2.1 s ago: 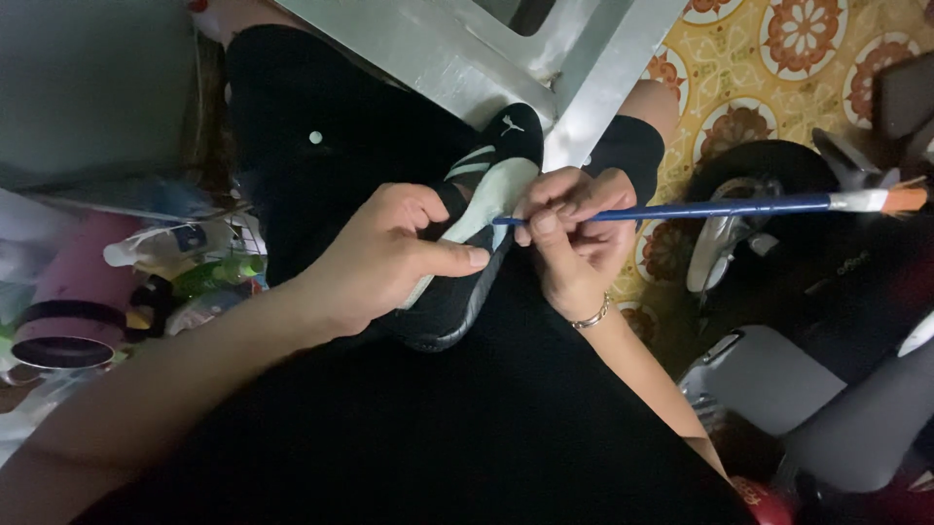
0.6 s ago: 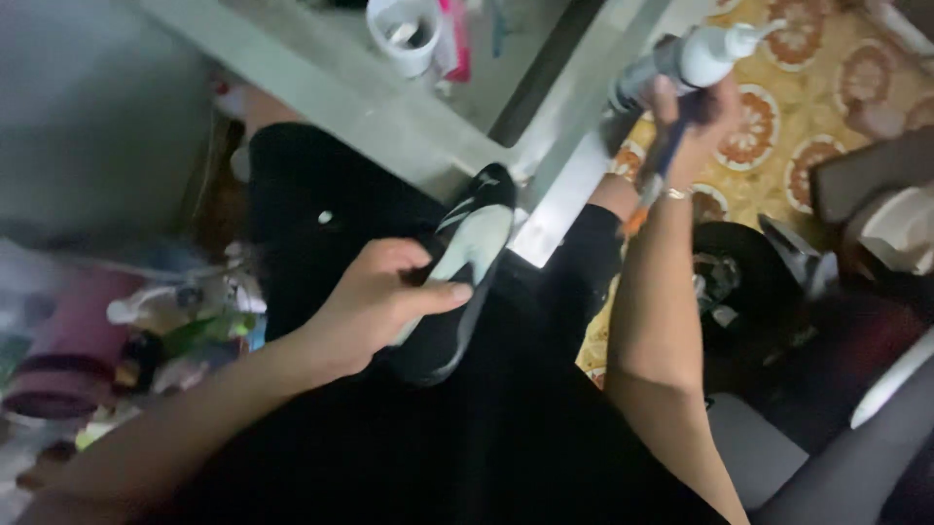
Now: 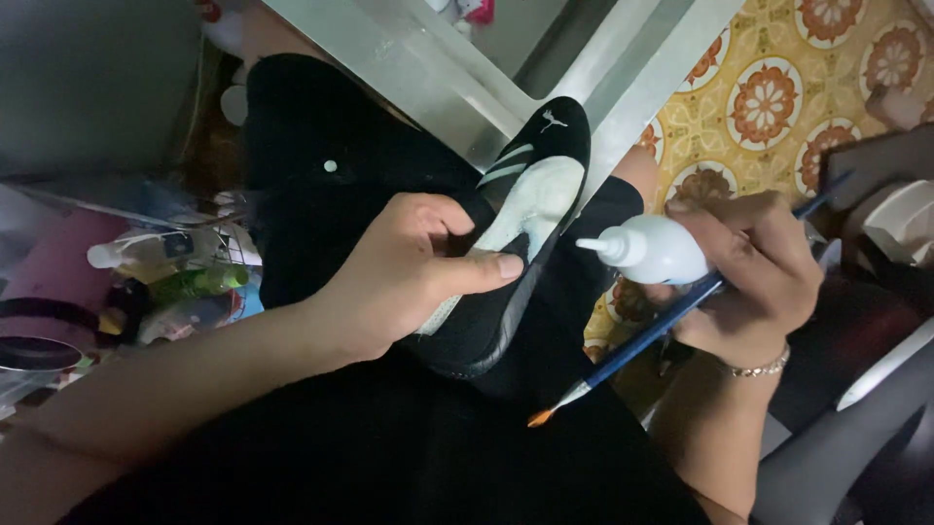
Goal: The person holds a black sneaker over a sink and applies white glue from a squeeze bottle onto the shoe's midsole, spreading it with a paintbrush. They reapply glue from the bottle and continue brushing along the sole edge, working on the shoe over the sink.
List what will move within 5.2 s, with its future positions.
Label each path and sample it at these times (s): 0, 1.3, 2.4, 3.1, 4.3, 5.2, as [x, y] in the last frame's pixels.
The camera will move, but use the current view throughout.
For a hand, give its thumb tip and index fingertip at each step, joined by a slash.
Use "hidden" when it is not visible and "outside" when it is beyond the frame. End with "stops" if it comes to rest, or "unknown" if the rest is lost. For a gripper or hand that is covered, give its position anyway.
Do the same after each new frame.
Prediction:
black sneaker with white stripe: [511, 241] [515, 242] [501, 237] [493, 245] [506, 290] [507, 289]
blue paintbrush: [689, 302] [719, 294] [664, 222] hidden [720, 339] [706, 348]
white squeeze bottle: [660, 251] [635, 244] [727, 148] [718, 101] stops
left hand: [510, 266]/[499, 281] [517, 271]/[487, 292] [501, 257]/[495, 264] [482, 241]/[477, 261] [504, 259]/[484, 301] [501, 260]/[481, 298]
right hand: [646, 268]/[684, 211] [654, 262]/[675, 205] [667, 168]/[726, 118] [745, 192]/[850, 139] [602, 299]/[631, 296] [595, 306]/[628, 306]

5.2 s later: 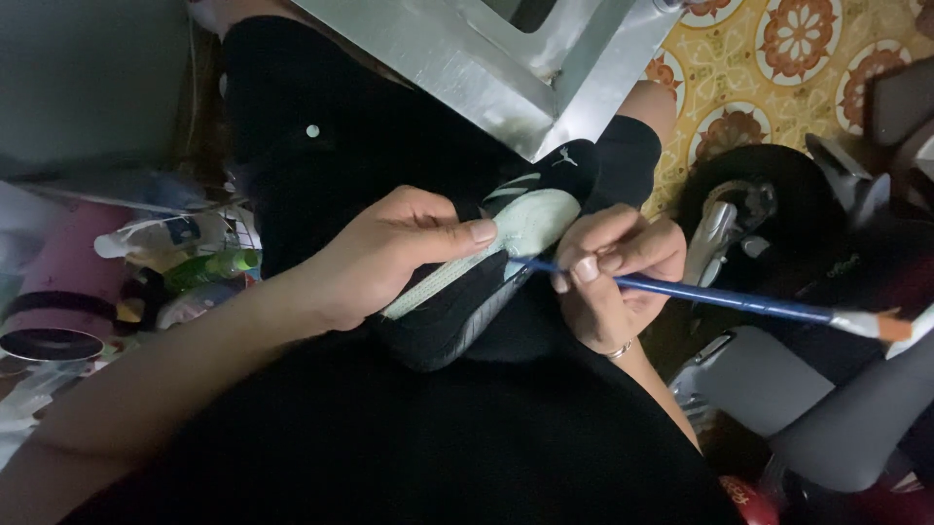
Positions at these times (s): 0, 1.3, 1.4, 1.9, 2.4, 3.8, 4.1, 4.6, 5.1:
blue paintbrush: [709, 295] [727, 291] [711, 299] [721, 294] stops
left hand: [483, 225]/[468, 267] [490, 242]/[448, 290] [491, 241]/[447, 289] [494, 243]/[453, 294] [493, 243]/[455, 293] [492, 241]/[442, 289] [490, 239]/[451, 288] stops

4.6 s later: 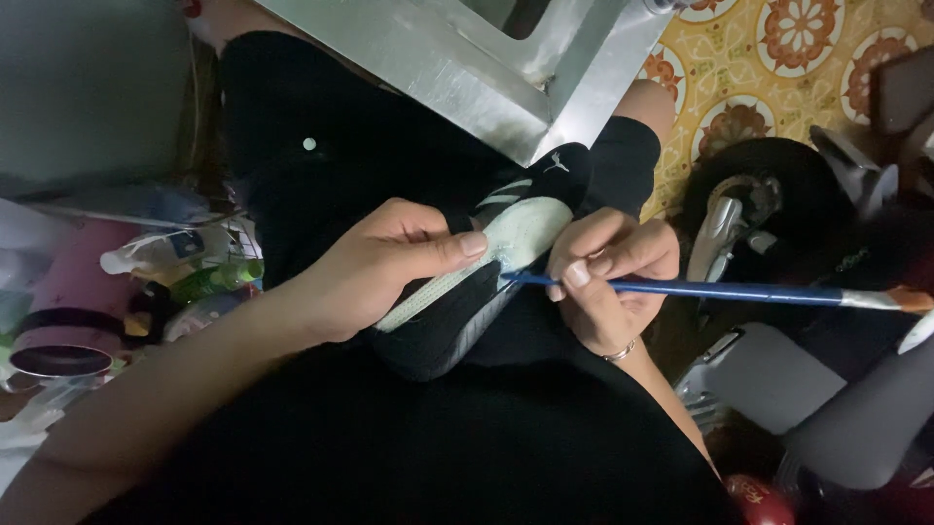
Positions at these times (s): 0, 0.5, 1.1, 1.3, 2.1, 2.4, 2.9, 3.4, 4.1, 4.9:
black sneaker with white stripe: [485, 262] [485, 261] [485, 261] [485, 260] [485, 262] [485, 262] [487, 262] [486, 261] [488, 259] outside
blue paintbrush: [718, 289] [718, 288] [720, 288] [720, 286] [725, 291] [715, 294] [717, 292] [720, 288] [740, 269] [625, 237]
left hand: [477, 239]/[442, 287] [476, 241]/[445, 289] [475, 238]/[449, 283] [477, 241]/[446, 288] [474, 244]/[441, 290] [476, 243]/[444, 291] [477, 245]/[448, 292] [478, 247]/[433, 295] [477, 240]/[440, 291] outside/[475, 43]
right hand: [579, 269]/[614, 260] [575, 269]/[612, 261] [575, 271]/[612, 263] [579, 267]/[616, 258] [582, 265]/[622, 258] [583, 266]/[621, 259] [583, 263]/[620, 258] [579, 263]/[614, 257] [598, 260]/[632, 252] [504, 141]/[519, 144]

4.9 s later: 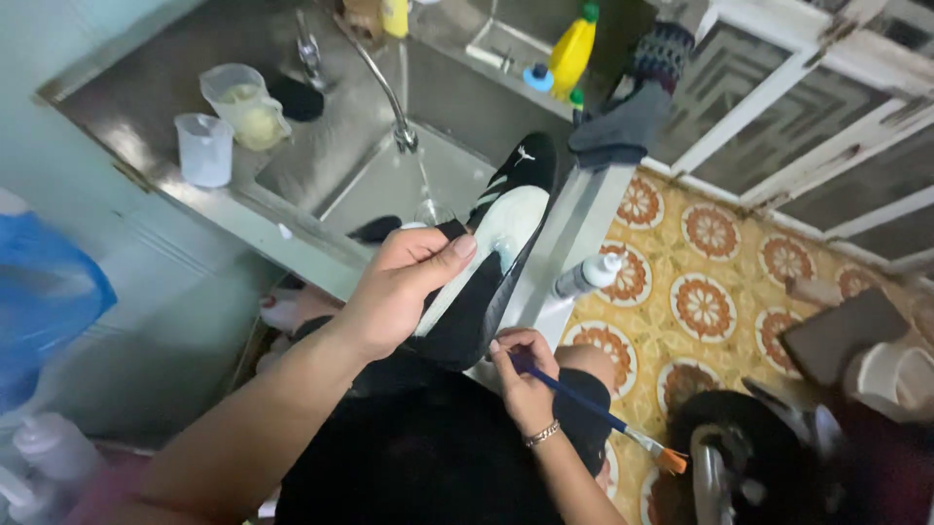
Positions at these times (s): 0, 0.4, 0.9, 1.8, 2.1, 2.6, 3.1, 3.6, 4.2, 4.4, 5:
black sneaker with white stripe: [490, 251] [419, 166] [345, 82] [383, 162] [393, 217] [443, 302] [477, 317] [475, 321] stops
blue paintbrush: [591, 407] [576, 369] [514, 330] [542, 341] [569, 366] [621, 409] [619, 395] [615, 390] [617, 392] [614, 398] [619, 390]
left hand: [464, 245]/[467, 283] [372, 183]/[404, 220] [267, 112]/[322, 167] [305, 199]/[326, 188] [337, 253]/[354, 244] [399, 345]/[431, 346] [440, 363]/[443, 386] [453, 357]/[435, 389] stops
right hand: [495, 346]/[504, 346] [496, 327]/[503, 329] [490, 315]/[498, 314] [493, 317]/[501, 314] [498, 329]/[504, 331] [527, 363]/[552, 360] [537, 347]/[567, 355] stops

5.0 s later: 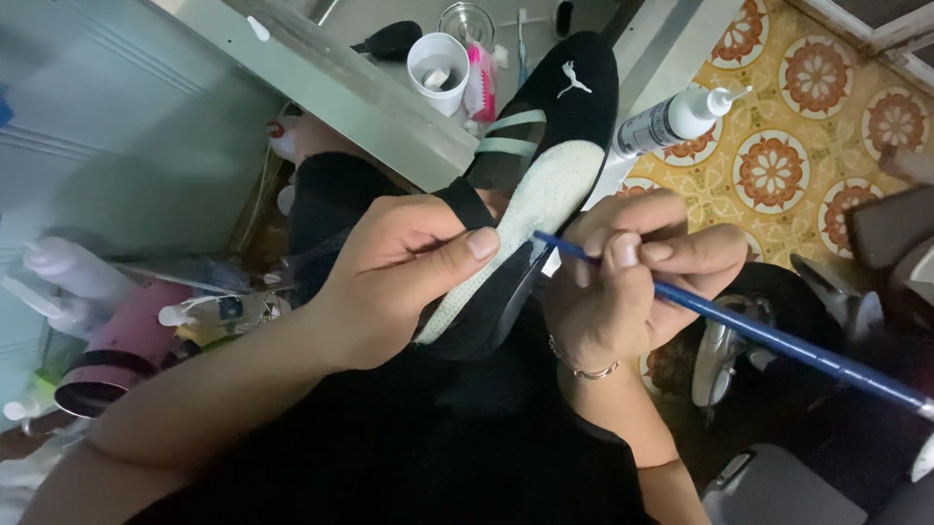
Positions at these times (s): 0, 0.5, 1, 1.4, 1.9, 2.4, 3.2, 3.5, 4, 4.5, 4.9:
black sneaker with white stripe: [528, 200] [529, 202] [527, 212] [524, 217] [523, 223] [524, 223] [521, 221] [521, 220] [520, 224] stops
left hand: [491, 242]/[468, 278] [487, 243]/[461, 280] [482, 241]/[463, 286] [477, 242]/[457, 288] stops
right hand: [620, 237]/[664, 256] [626, 238]/[667, 255] [627, 238]/[674, 254] [626, 247]/[668, 265] [626, 254]/[667, 268] [625, 260]/[663, 268] [621, 254]/[661, 266] [621, 255]/[653, 268] [622, 256]/[659, 262] [623, 258]/[656, 263] [619, 254]/[646, 270]

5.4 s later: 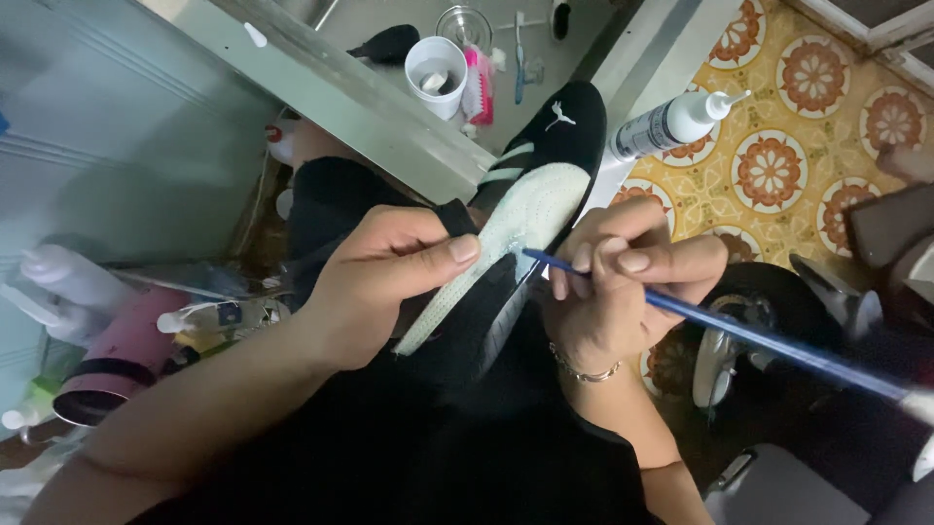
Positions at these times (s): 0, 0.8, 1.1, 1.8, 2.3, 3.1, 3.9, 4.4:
black sneaker with white stripe: [511, 230] [508, 234] [505, 236] [507, 236] [507, 235] [510, 237] [455, 201] [370, 141]
blue paintbrush: [737, 332] [736, 336] [736, 319] [732, 330] [733, 327] [739, 318] [732, 297] [476, 123]
left hand: [466, 250]/[456, 295] [465, 247]/[453, 290] [461, 250]/[458, 289] [465, 250]/[452, 292] [467, 248]/[450, 292] [469, 249]/[455, 287] [430, 222]/[408, 262] [356, 157]/[360, 191]
right hand: [610, 251]/[639, 266] [608, 257]/[637, 264] [606, 255]/[635, 265] [602, 251]/[629, 269] [607, 251]/[632, 270] [608, 251]/[630, 270] [601, 215]/[628, 227] [473, 190]/[501, 157]

